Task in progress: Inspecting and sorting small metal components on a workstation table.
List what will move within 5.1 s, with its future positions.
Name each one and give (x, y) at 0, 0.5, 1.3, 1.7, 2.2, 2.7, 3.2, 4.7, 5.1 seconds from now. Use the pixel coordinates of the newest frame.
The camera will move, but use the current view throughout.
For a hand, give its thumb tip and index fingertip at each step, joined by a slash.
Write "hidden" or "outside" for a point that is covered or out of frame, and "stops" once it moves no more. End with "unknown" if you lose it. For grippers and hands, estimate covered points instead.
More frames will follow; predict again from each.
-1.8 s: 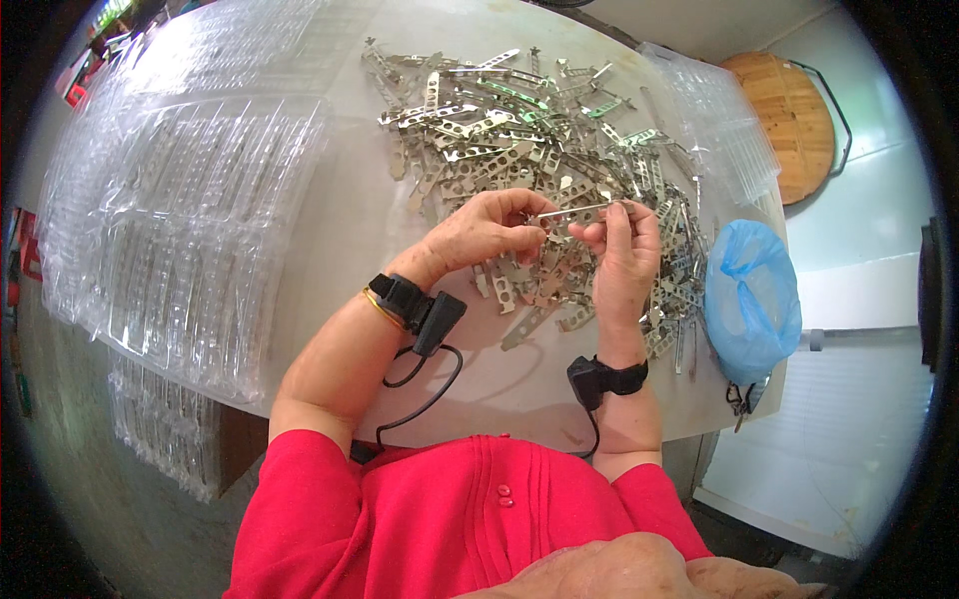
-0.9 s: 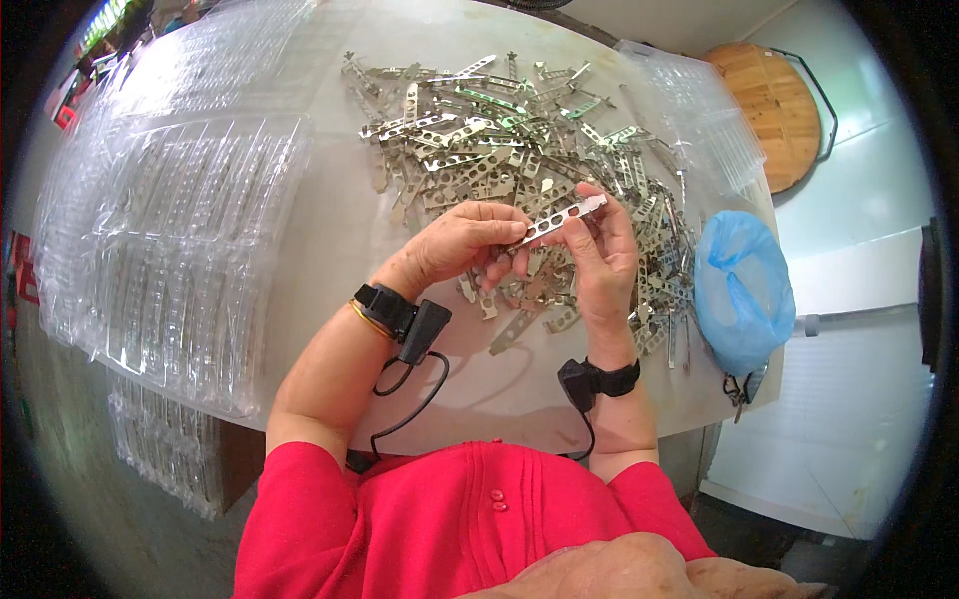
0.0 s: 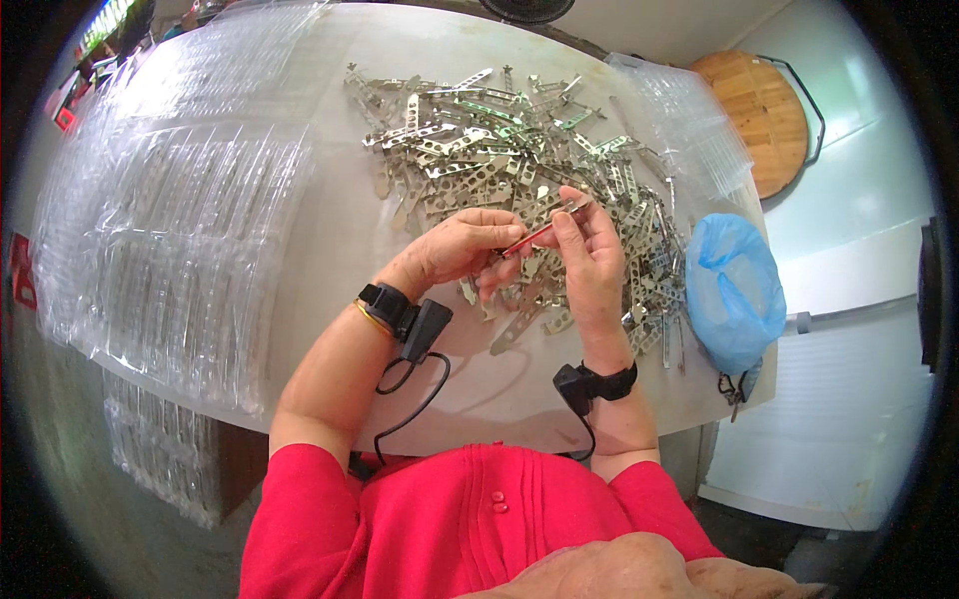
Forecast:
perforated metal strip: (542, 228) (544, 240) (536, 235) (555, 229) (549, 225) (532, 214) stops
right hand: (563, 214)/(561, 196) (571, 220)/(565, 211) (546, 222)/(559, 203) (567, 224)/(567, 210) (546, 220)/(544, 220) (667, 199)/(663, 197) (709, 269)/(706, 265) (692, 251)/(694, 241) (742, 254)/(747, 252)

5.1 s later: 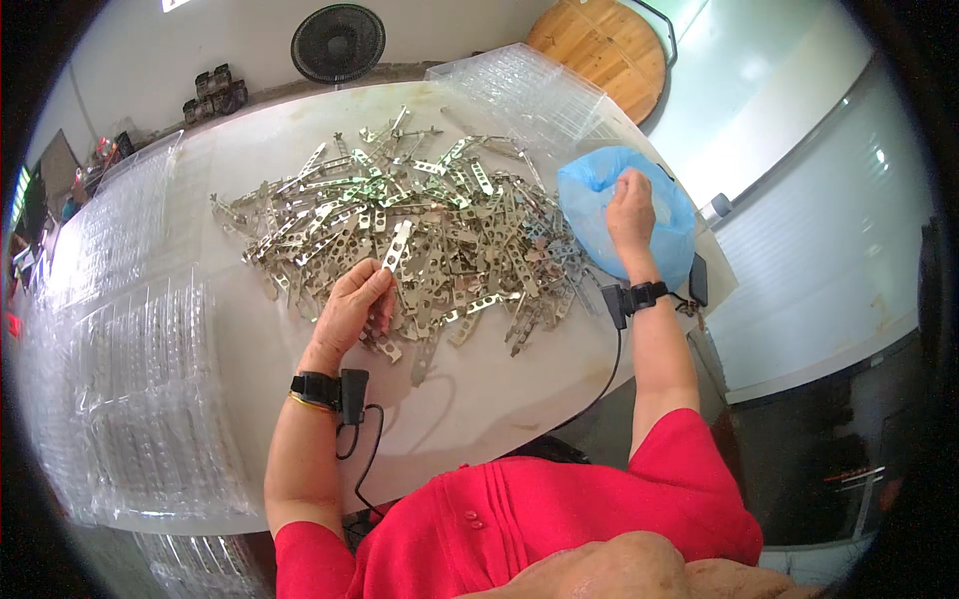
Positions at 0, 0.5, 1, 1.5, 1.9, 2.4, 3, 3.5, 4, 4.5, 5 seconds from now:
perforated metal strip: (394, 255) (378, 264) (374, 247) (379, 249) (379, 252) (375, 249) (361, 246) (346, 234) (340, 234) (342, 234) (351, 237)
small clear plastic sleeve: (611, 190) (543, 183) (408, 229) (408, 235) (414, 239) (415, 234) (422, 216) (421, 213) (419, 214) (411, 221) (420, 229)
left hand: (385, 269)/(390, 286) (376, 265)/(385, 272) (369, 264)/(379, 271) (367, 268)/(377, 276) (370, 268)/(378, 276) (368, 268)/(375, 279) (361, 263)/(372, 263) (344, 254)/(358, 257) (339, 252)/(352, 257) (341, 253)/(352, 255) (347, 255)/(358, 252)
right hand: (616, 182)/(620, 178) (605, 162)/(595, 164) (437, 193)/(431, 202) (426, 204)/(428, 210) (444, 196)/(444, 204) (458, 201)/(456, 208) (452, 199)/(453, 208) (459, 196)/(459, 201) (457, 199)/(458, 204) (447, 207)/(444, 218) (468, 193)/(455, 202)

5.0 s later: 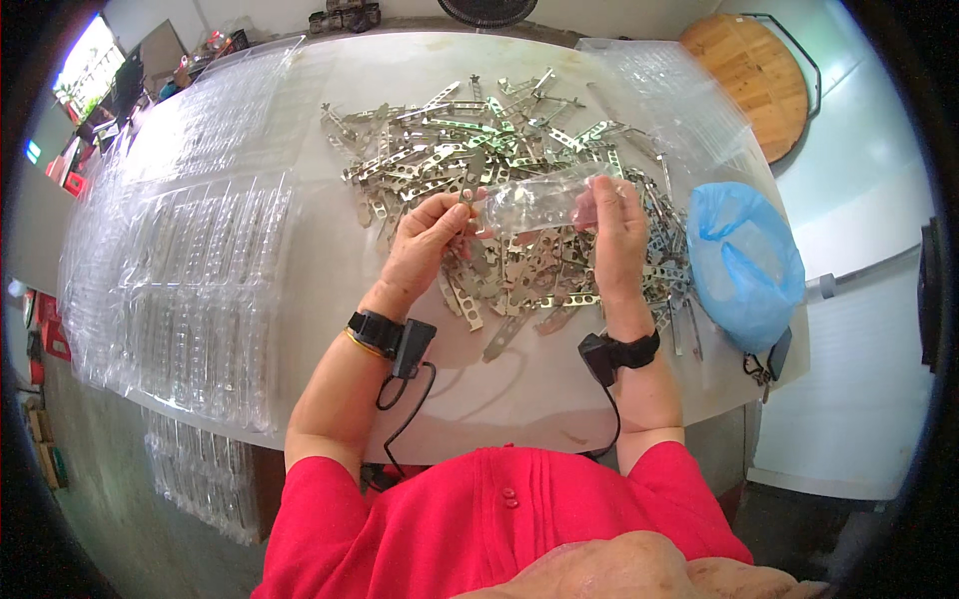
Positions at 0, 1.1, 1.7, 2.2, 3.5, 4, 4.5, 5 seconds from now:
perforated metal strip: (469, 187) (485, 196) (489, 215) (501, 229) (515, 248) stops
small clear plastic sleeve: (545, 202) (603, 181) (594, 191) (567, 210) (560, 239) (549, 234) (540, 233) (535, 243)
left hand: (459, 205)/(471, 205) (471, 215)/(477, 227) (484, 227)/(486, 243) (497, 240)/(499, 237) (512, 264)/(524, 249) (508, 252)/(511, 251) stops
right hand: (607, 183)/(589, 187) (628, 178)/(621, 184) (617, 182)/(609, 189) (583, 194)/(577, 205) (509, 270)/(504, 226) (529, 251)/(527, 204) (527, 253)/(519, 210) (515, 264)/(506, 218)

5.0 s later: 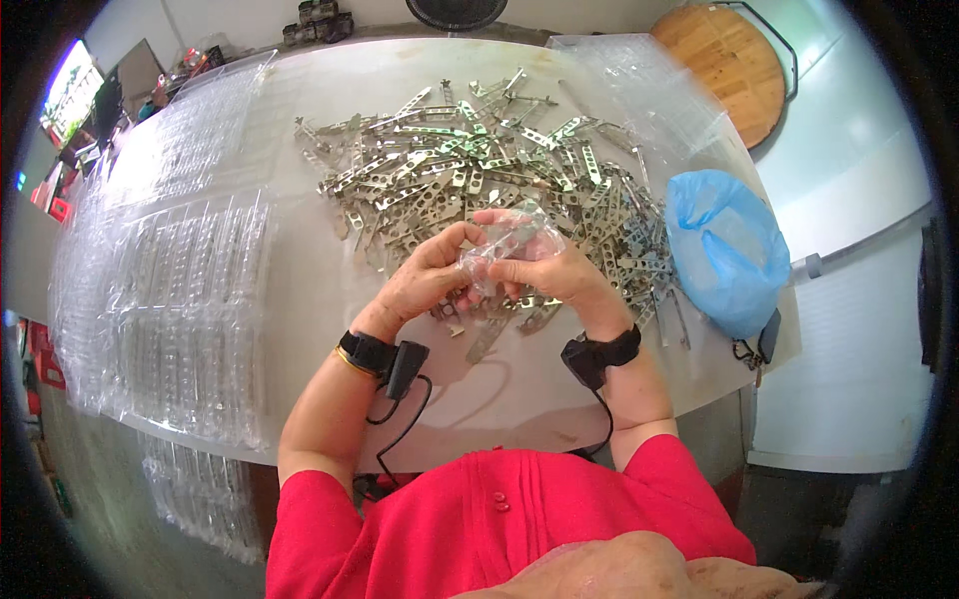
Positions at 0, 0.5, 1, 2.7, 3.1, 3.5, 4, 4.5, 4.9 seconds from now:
perforated metal strip: (494, 244) (492, 244) (497, 240) (506, 213) (507, 208) (507, 203) (508, 204) (503, 213) (499, 218)
small clear plastic sleeve: (511, 244) (505, 247) (502, 247) (504, 220) (503, 216) (508, 211) (504, 210) (495, 224) (494, 228)
left hand: (484, 258)/(490, 248) (485, 259)/(491, 252) (488, 255)/(492, 251) (464, 247)/(479, 246) (453, 233)/(476, 248) (457, 222)/(457, 231) (441, 221)/(443, 226) (442, 226)/(456, 201) (439, 216)/(451, 213)
right hand: (491, 267)/(480, 221) (509, 266)/(498, 219) (514, 231)/(511, 236) (535, 204)/(525, 213) (536, 202)/(528, 213) (539, 199)/(536, 211) (541, 199)/(534, 211) (535, 204)/(528, 216) (528, 208)/(523, 221)

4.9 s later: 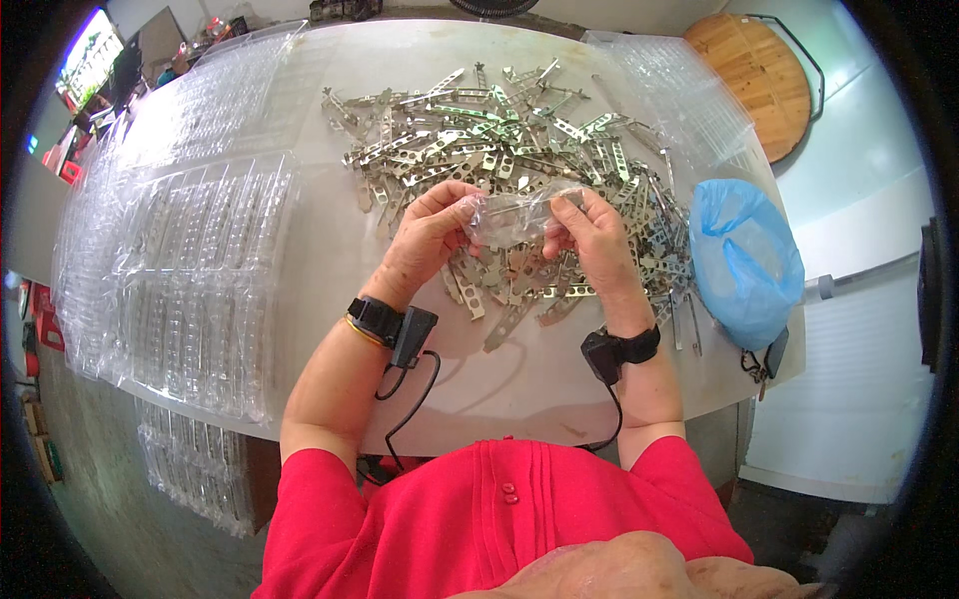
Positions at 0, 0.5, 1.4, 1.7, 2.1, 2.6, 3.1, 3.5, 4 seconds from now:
perforated metal strip: (529, 205) (529, 198) (535, 204) (535, 209) (560, 207) (579, 200) (584, 204) (363, 64) (134, 243)
small clear plastic sleeve: (523, 214) (525, 208) (537, 204) (538, 209) (567, 206) (587, 197) (592, 205) (371, 65) (137, 246)
left hand: (469, 197)/(481, 196) (480, 205)/(481, 205) (500, 215)/(507, 206) (506, 224)/(512, 227) (540, 223)/(537, 233) (566, 228)/(554, 214) (565, 233)/(551, 221) (354, 106)/(347, 106) (130, 264)/(134, 264)
right hand: (560, 198)/(552, 211) (565, 194)/(553, 204) (561, 200)/(558, 207) (550, 212)/(548, 207) (569, 201)/(569, 196) (581, 202)/(583, 196) (566, 219)/(567, 204) (555, 223)/(550, 206) (539, 234)/(534, 223)

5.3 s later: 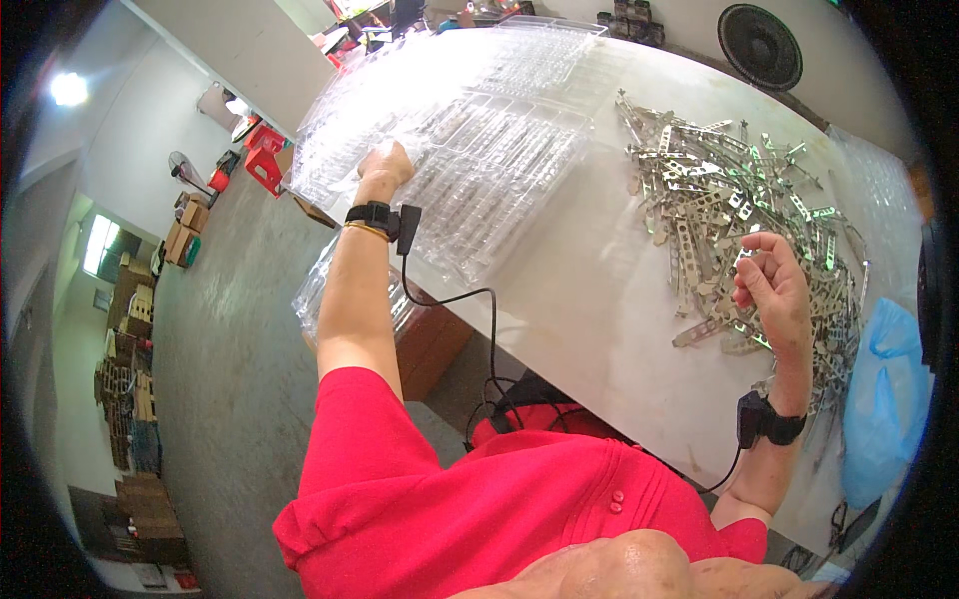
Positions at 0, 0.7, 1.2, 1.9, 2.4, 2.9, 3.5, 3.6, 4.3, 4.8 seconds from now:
perforated metal strip: hidden hidden hidden hidden hidden (665, 171) (705, 190) (707, 196) (717, 218) (723, 216)
left hand: (397, 167)/(393, 159) (402, 167)/(400, 158) (458, 129)/(455, 128) (726, 113)/(718, 111) (641, 145)/(642, 146) (661, 157)/(657, 155) (690, 184)/(689, 189) (689, 192)/(691, 198) (674, 200)/(684, 203) (680, 201)/(688, 208)
right hand: (742, 257)/(743, 244) (737, 261)/(737, 247) (752, 256)/(751, 238) (802, 249)/(800, 233) (780, 250)/(778, 240) (769, 252)/(767, 243) (761, 237)/(757, 230) (767, 227)/(761, 218) stops

